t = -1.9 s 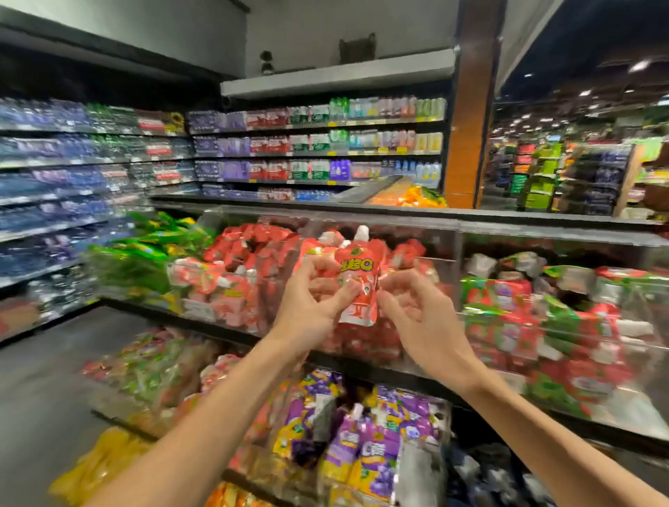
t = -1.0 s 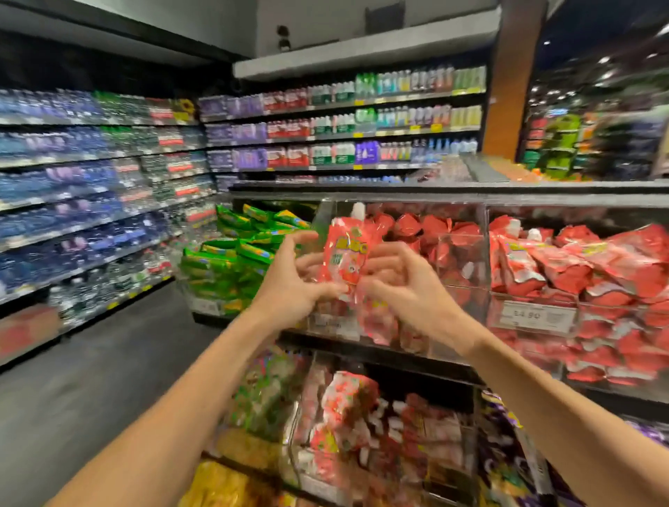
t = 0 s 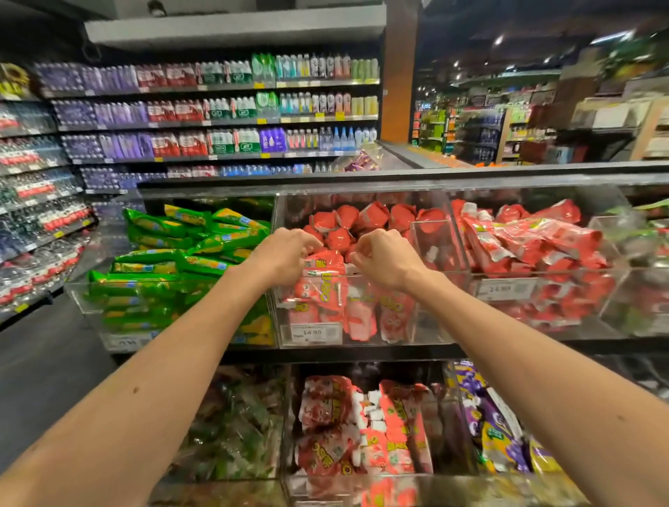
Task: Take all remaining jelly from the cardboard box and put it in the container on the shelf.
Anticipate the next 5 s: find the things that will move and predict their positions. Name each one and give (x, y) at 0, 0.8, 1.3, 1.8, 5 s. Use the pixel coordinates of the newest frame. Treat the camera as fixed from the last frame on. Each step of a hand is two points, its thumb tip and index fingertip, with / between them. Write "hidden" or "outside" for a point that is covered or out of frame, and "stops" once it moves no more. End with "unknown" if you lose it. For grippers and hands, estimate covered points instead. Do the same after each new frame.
red jelly pouch: (324, 274) hidden hidden hidden outside
left hand: (295, 255)/(320, 243) outside outside outside outside
right hand: (354, 254)/(354, 263) outside unknown

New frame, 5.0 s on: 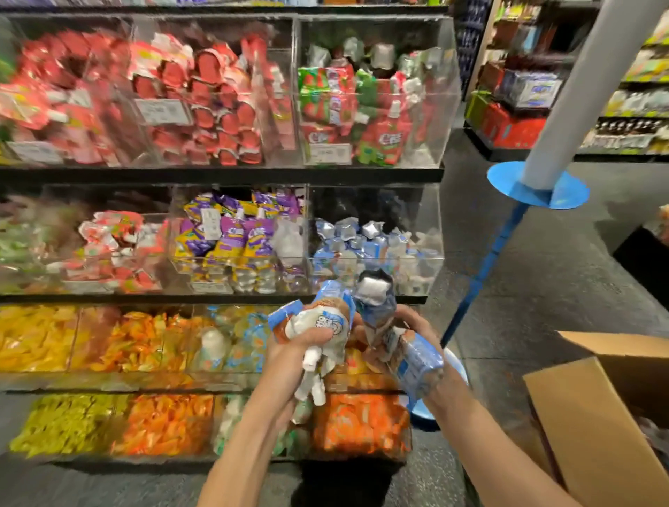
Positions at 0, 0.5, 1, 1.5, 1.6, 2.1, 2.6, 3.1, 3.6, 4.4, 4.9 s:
bunch of blue-white jelly pouches: (317, 329) (325, 287) (355, 239) (391, 210) (391, 220) (393, 236) hidden hidden hidden hidden hidden
bunch of blue-white jelly pouches: (399, 335) (395, 310) (432, 212) (443, 210) (444, 209) (446, 209) (433, 199) (397, 201) (396, 210) (390, 220) (388, 245)
left hand: (336, 335)/(326, 323) (314, 252)/(343, 275) (348, 206)/(365, 218) (392, 216)/(398, 193) (387, 221)/(401, 204) (398, 234)/(409, 222) (392, 239)/(397, 228) (358, 198)/(360, 199) (344, 250)/(347, 252) (386, 224)/(386, 216) (378, 267)/(373, 260)
right hand: (367, 336)/(368, 313) (389, 313)/(382, 280) (441, 203)/(428, 202) (454, 207)/(453, 207) (453, 206)/(453, 207) (456, 207)/(456, 207) (441, 201)/(431, 198) (405, 198)/(391, 202) (411, 205)/(412, 214) (394, 213)/(397, 215) (409, 195)/(414, 206)

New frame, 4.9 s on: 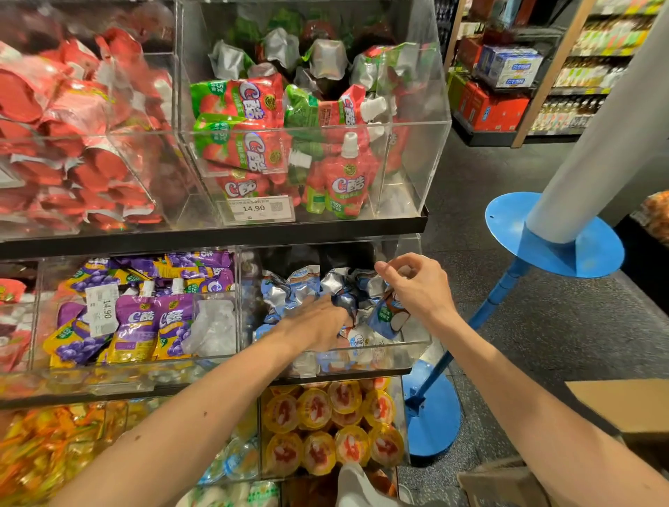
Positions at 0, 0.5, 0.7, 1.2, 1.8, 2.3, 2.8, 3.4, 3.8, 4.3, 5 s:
bunch of blue-white jelly pouches: (355, 314) (353, 283) (341, 286) (365, 318) (377, 327) (398, 324) (388, 326) (420, 345) hidden hidden hidden
left hand: (344, 342)/(339, 329) (355, 283)/(358, 267) (327, 280)/(334, 272) (369, 326)/(358, 326) (379, 335)/(374, 333) (387, 325)/(381, 330) (375, 333)/(369, 331) (622, 443)/(629, 439) outside outside/(634, 501) outside/(602, 502)
right hand: (379, 258)/(386, 268) (357, 248)/(366, 248) (360, 270)/(360, 269) (397, 306)/(389, 304) (386, 306)/(388, 314) (389, 278)/(379, 276) (388, 307)/(382, 308) (623, 483)/(612, 467) outside outside outside

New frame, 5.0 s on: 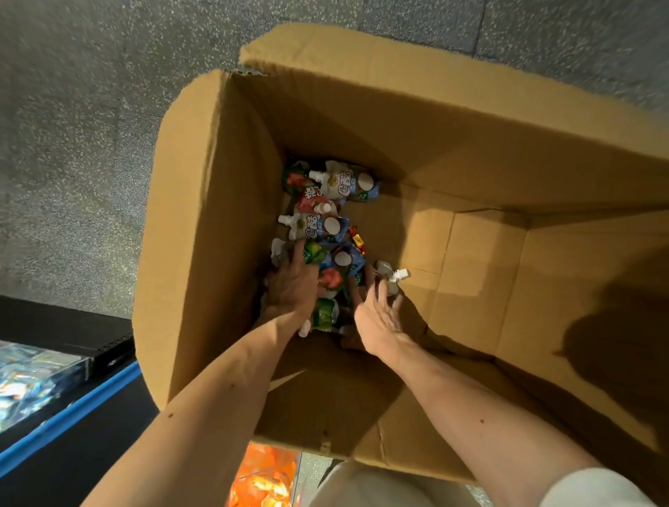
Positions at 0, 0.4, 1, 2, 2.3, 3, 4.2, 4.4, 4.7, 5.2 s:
red-green jelly pouch: (326, 278) (315, 274) (334, 276) hidden outside outside outside outside outside outside
red-green jelly pouch: (311, 253) (295, 259) (308, 291) hidden hidden outside outside outside outside outside
pair of blue-white jelly pouches: (378, 286) (363, 297) (385, 305) hidden hidden hidden outside outside hidden outside
left hand: (325, 290)/(316, 278) (320, 289)/(302, 274) (354, 313)/(336, 308) unknown
right hand: (380, 326)/(365, 300) (374, 313)/(370, 287) (395, 304)/(392, 285) unknown

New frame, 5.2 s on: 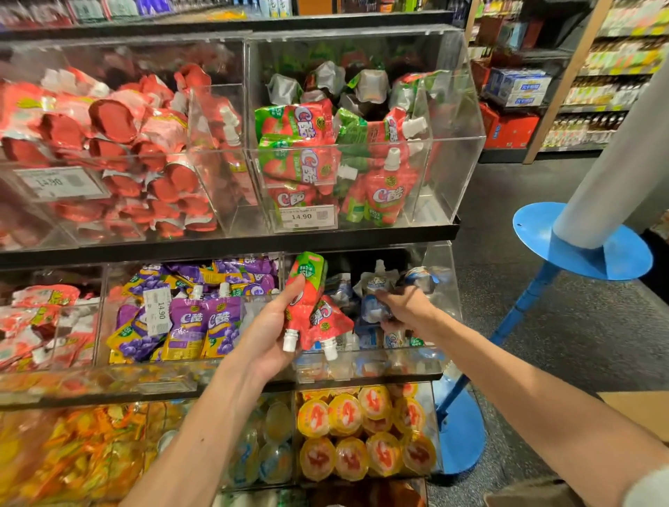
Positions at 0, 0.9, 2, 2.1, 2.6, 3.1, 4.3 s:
red-green jelly pouch: (303, 296) (326, 289) (258, 70) (267, 62) (303, 54) (312, 66) (301, 107)
red-green jelly pouch: (327, 321) (353, 311) (405, 113) (415, 96) (400, 36) (414, 47) hidden
left hand: (311, 281)/(323, 288) (333, 273)/(344, 282) (256, 34)/(285, 74) (270, 68)/(282, 79) (302, 82)/(300, 71) (311, 93)/(312, 84) (292, 91)/(295, 80)
right hand: (378, 292)/(379, 303) (363, 297)/(375, 264) (398, 87)/(390, 107) (401, 90)/(404, 93) (389, 11)/(393, 35) (401, 28)/(405, 45) (313, 88)/(311, 77)

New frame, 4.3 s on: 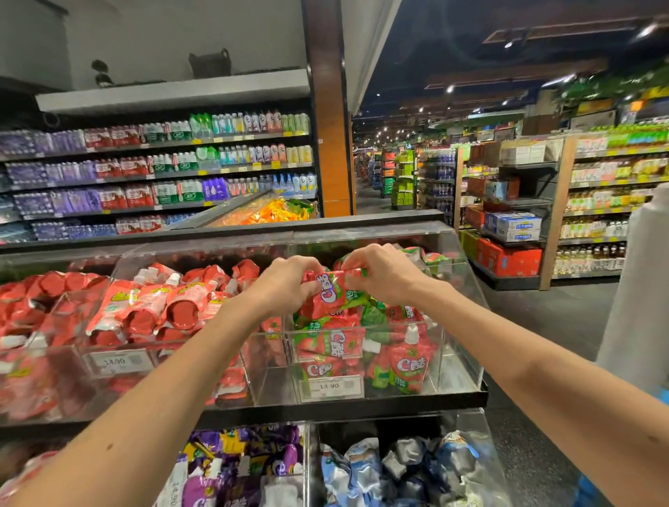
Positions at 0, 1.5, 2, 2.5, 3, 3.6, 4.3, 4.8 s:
red-green jelly pouch: (330, 293) hidden hidden hidden hidden hidden hidden (322, 305)
left hand: (323, 283)/(326, 272) outside outside outside outside outside outside outside
right hand: (340, 280)/(338, 270) outside outside outside outside outside outside outside

